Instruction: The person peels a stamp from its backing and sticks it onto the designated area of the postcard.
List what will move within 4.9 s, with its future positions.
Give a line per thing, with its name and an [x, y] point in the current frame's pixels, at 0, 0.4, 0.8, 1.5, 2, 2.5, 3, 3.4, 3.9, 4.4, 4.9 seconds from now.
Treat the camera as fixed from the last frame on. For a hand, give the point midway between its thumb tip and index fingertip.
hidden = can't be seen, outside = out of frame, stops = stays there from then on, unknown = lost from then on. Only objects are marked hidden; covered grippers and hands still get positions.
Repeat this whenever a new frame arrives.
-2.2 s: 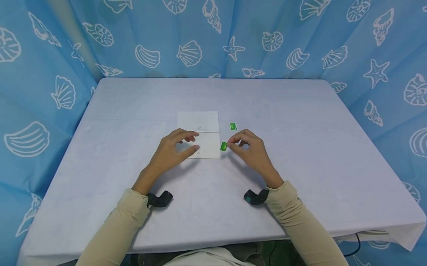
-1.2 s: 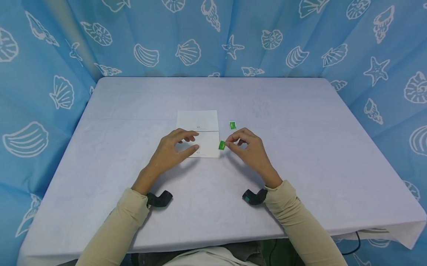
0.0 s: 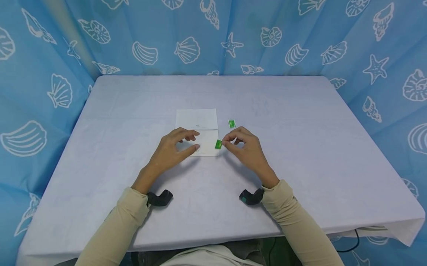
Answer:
small green postage stamp: [218, 144] [218, 145] [218, 144] [216, 145] [214, 145] [212, 145] [210, 145] [209, 146] [207, 145] [203, 146] [202, 146]
right hand: [227, 142] [226, 142] [226, 142] [224, 142] [222, 143] [221, 143] [219, 143] [217, 144] [215, 144] [211, 145] unknown

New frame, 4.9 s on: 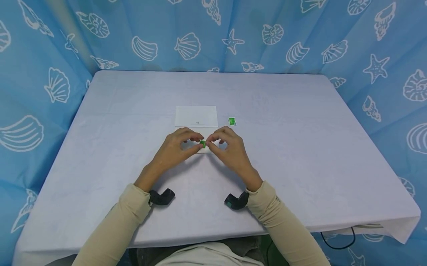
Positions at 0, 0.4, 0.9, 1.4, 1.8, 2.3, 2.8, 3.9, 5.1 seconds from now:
small green postage stamp: [203, 143] [203, 143] [203, 143] [204, 143] [209, 140] [211, 140] [208, 140] stops

